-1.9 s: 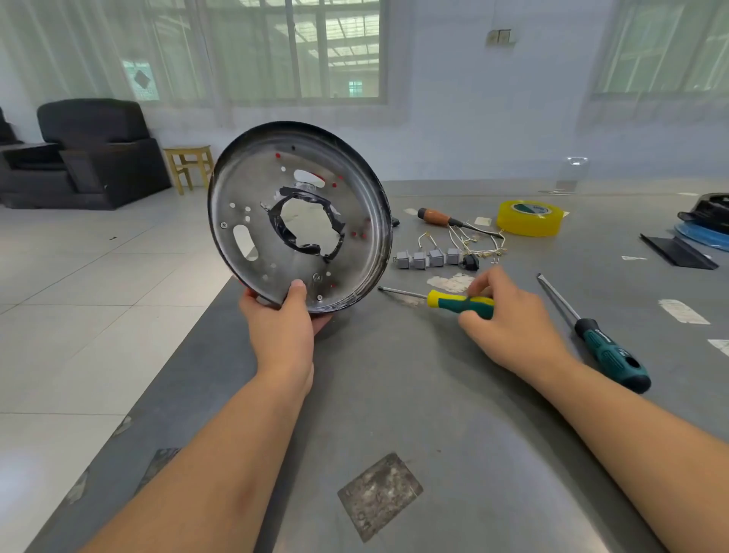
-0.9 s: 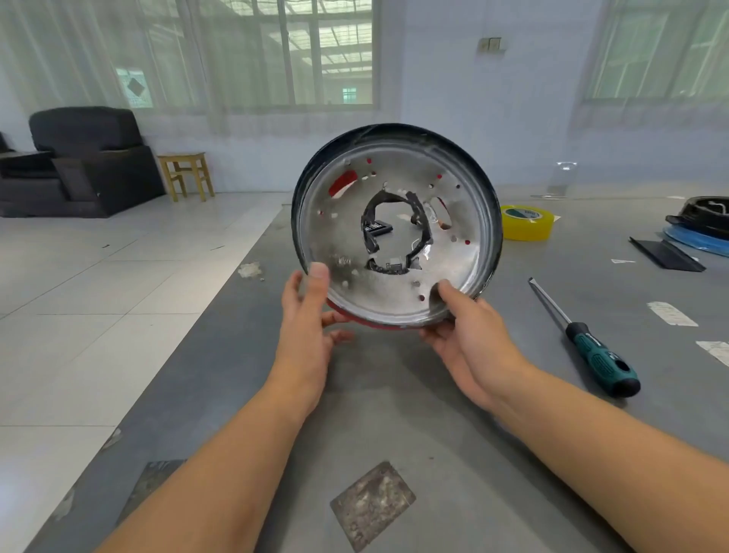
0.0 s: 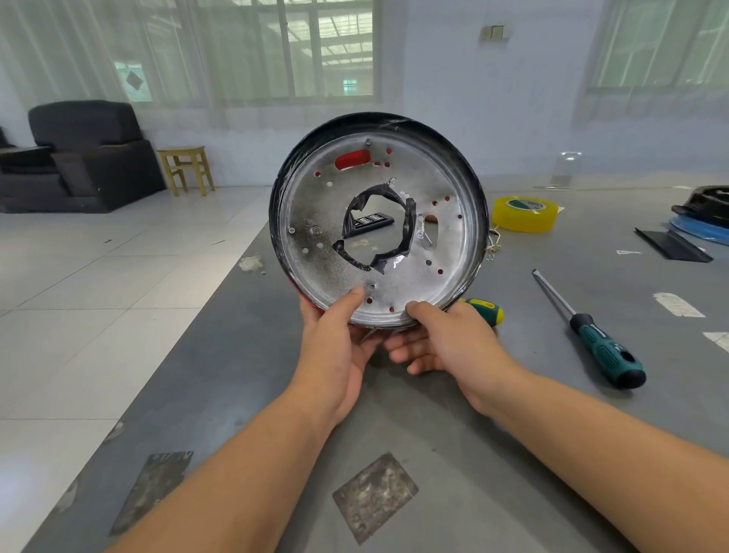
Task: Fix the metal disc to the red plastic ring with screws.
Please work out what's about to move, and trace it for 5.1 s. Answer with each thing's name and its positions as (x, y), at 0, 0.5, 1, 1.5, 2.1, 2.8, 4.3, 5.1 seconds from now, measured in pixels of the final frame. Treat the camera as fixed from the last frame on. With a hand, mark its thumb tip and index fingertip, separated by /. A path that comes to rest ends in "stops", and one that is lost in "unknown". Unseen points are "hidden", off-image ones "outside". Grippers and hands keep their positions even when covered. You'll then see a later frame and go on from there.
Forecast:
metal disc with red plastic ring: (378, 221) (379, 222) (380, 221) (378, 222) (374, 224) (326, 217) (332, 220) (304, 223)
left hand: (362, 292)/(343, 270) (363, 300)/(349, 278) (361, 300)/(348, 283) (356, 298)/(343, 279) (370, 279)/(337, 273) (335, 285)/(303, 272) (336, 286)/(306, 269) (313, 290)/(276, 277)
right hand: (409, 307)/(393, 321) (410, 308)/(392, 334) (411, 308)/(395, 339) (412, 296)/(392, 334) (413, 286)/(394, 326) (502, 256)/(502, 259) (492, 259)/(489, 259) (375, 334)/(377, 335)

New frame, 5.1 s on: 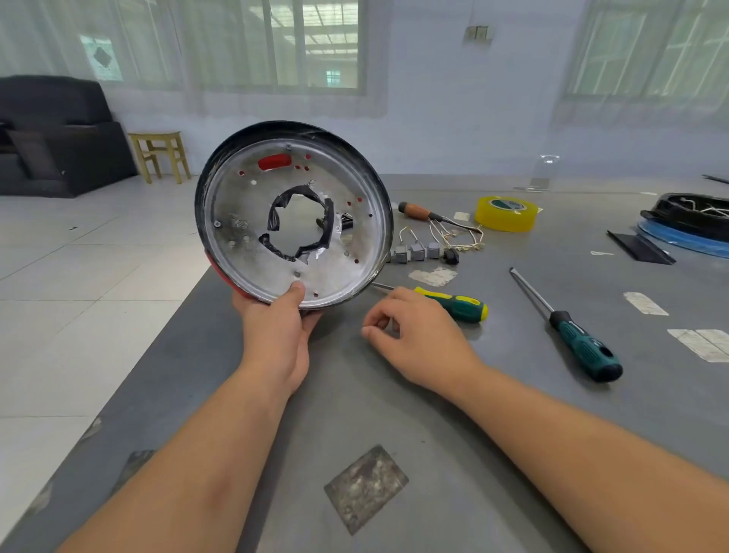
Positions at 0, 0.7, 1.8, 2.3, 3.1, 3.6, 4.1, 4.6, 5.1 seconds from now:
metal disc with red plastic ring: (294, 216) (303, 215) (342, 206) (362, 209) (377, 210) (376, 206) (363, 207) (302, 206) (283, 207)
yellow and green screwdriver: (440, 301) (440, 301) (440, 301) (440, 301) (440, 301) (440, 301) (440, 301) (429, 298) (435, 261)
small silver screw: hidden hidden (350, 296) (356, 307) hidden hidden (359, 303) (325, 289) (315, 284)
left hand: (302, 284)/(264, 270) (308, 287)/(275, 270) (316, 269)/(297, 263) (325, 268)/(309, 263) (336, 270)/(313, 250) (331, 272)/(313, 249) (326, 267)/(308, 260) (290, 256)/(268, 262) (280, 254)/(258, 265)
right hand: (364, 329)/(367, 329) (379, 311)/(380, 308) (361, 296)/(359, 293) (358, 298)/(361, 299) (362, 296)/(369, 299) (362, 296)/(375, 296) (372, 290)/(370, 284) (427, 302)/(434, 292) (440, 268)/(439, 266)

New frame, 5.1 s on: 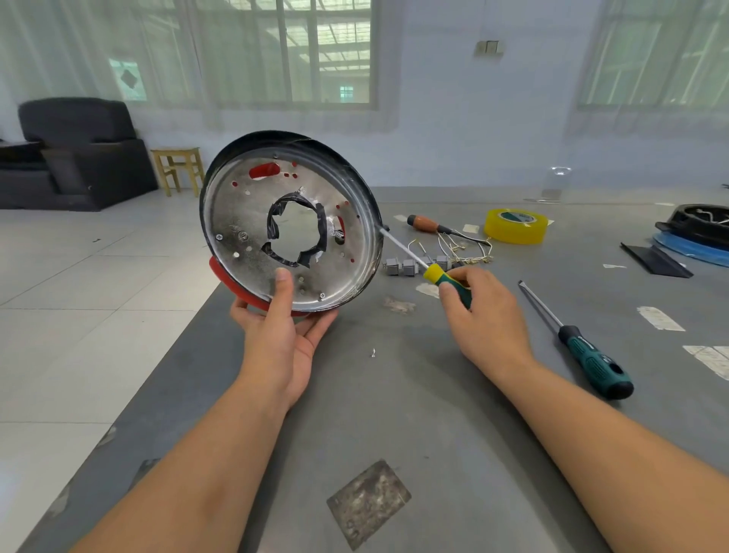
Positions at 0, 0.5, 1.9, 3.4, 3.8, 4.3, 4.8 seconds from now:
metal disc with red plastic ring: (292, 223) (291, 221) (275, 223) (277, 224) (287, 229) (289, 235) (295, 237)
yellow and green screwdriver: (439, 276) (406, 310) (375, 318) (387, 304) (395, 287) stops
small silver screw: (322, 298) (318, 297) (304, 300) (306, 303) (315, 307) (318, 311) (322, 314)
left hand: (288, 269)/(267, 279) (292, 275)/(269, 277) (296, 313)/(251, 285) (302, 319)/(253, 283) (303, 316)/(265, 285) (303, 320)/(269, 292) (304, 322)/(273, 293)
right hand: (446, 283)/(445, 280) (413, 314)/(409, 306) (377, 329)/(377, 309) (400, 309)/(401, 287) (432, 277)/(417, 256) (419, 266)/(407, 235) (415, 256)/(408, 225)

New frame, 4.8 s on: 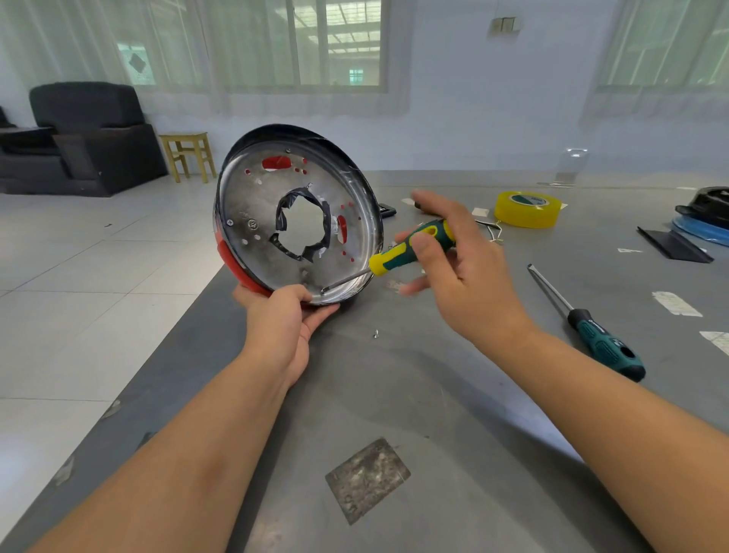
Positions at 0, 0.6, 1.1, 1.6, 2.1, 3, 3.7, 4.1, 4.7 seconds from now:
metal disc with red plastic ring: (297, 216) (301, 214) (300, 214) (300, 214) (304, 215) (316, 214) (312, 216) (307, 216) (298, 217)
right hand: (418, 232)/(412, 200) (413, 230)/(422, 239) (414, 233)/(431, 247) (409, 229)/(417, 238) (397, 239)/(398, 230) (384, 220)/(410, 247) (377, 219)/(396, 233) (404, 250)/(395, 236) (399, 237)/(396, 227)

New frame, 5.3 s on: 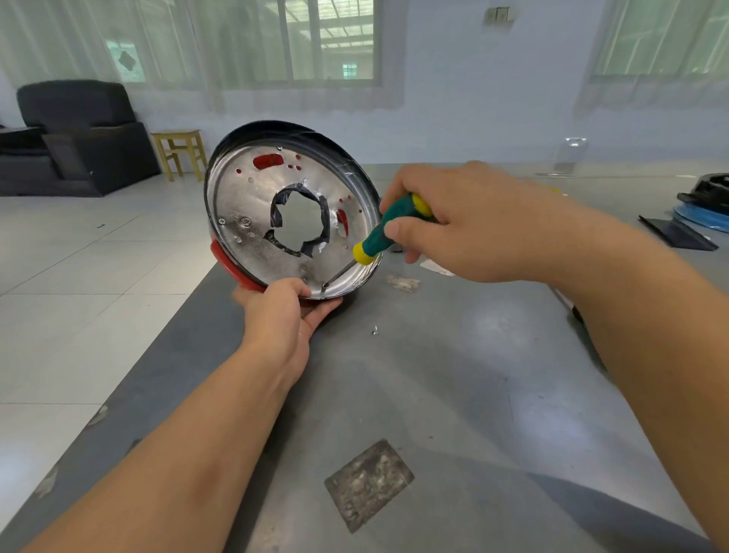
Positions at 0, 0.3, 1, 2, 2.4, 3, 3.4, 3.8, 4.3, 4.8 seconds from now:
metal disc with red plastic ring: (293, 211) (295, 210) (298, 210) (299, 212) (301, 210) (296, 209) (274, 208) (281, 205) (324, 196) (336, 199)
yellow and green screwdriver: (376, 243) (374, 243) (375, 236) (378, 242) (376, 247) (381, 241) (458, 219) (432, 283) (438, 293) (438, 293)
left hand: (307, 299)/(276, 270) (307, 298)/(276, 269) (309, 297)/(279, 267) (308, 296)/(281, 270) (308, 299)/(282, 269) (307, 294)/(276, 267) (299, 281)/(269, 272) (299, 272)/(276, 265) (279, 243)/(296, 256) (245, 231)/(295, 261)
right hand: (388, 219)/(388, 220) (375, 183)/(436, 223) (395, 231)/(370, 203) (407, 238)/(366, 214) (371, 214)/(412, 223) (381, 228)/(409, 214) (461, 194)/(483, 192) (448, 294)/(458, 280) (427, 210)/(416, 237) (422, 227)/(410, 243)

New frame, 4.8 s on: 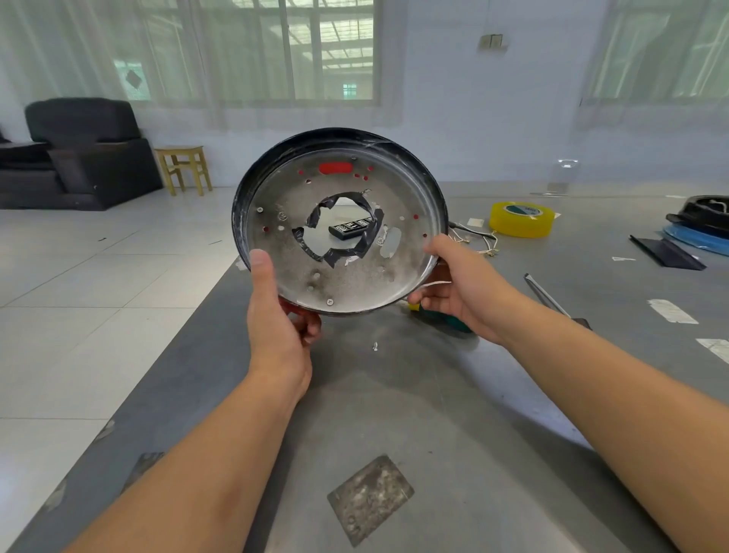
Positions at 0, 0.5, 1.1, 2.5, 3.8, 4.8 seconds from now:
metal disc with red plastic ring: (339, 221) (342, 192) (351, 207) (317, 211) (371, 226) (390, 230)
small silver screw: (329, 302) (270, 240) (268, 228) (241, 241) (292, 225) (308, 227)
small silver screw: (376, 347) (376, 347) (376, 347) hidden (371, 318) hidden
left hand: (253, 251)/(299, 280) (341, 267)/(328, 262) (325, 265)/(312, 257) (322, 291)/(307, 278) (344, 299)/(319, 265) (351, 303)/(329, 266)
right hand: (421, 247)/(410, 263) (357, 287)/(349, 275) (395, 275)/(391, 264) (378, 337)/(377, 338) (375, 315)/(374, 312) (377, 317)/(390, 314)

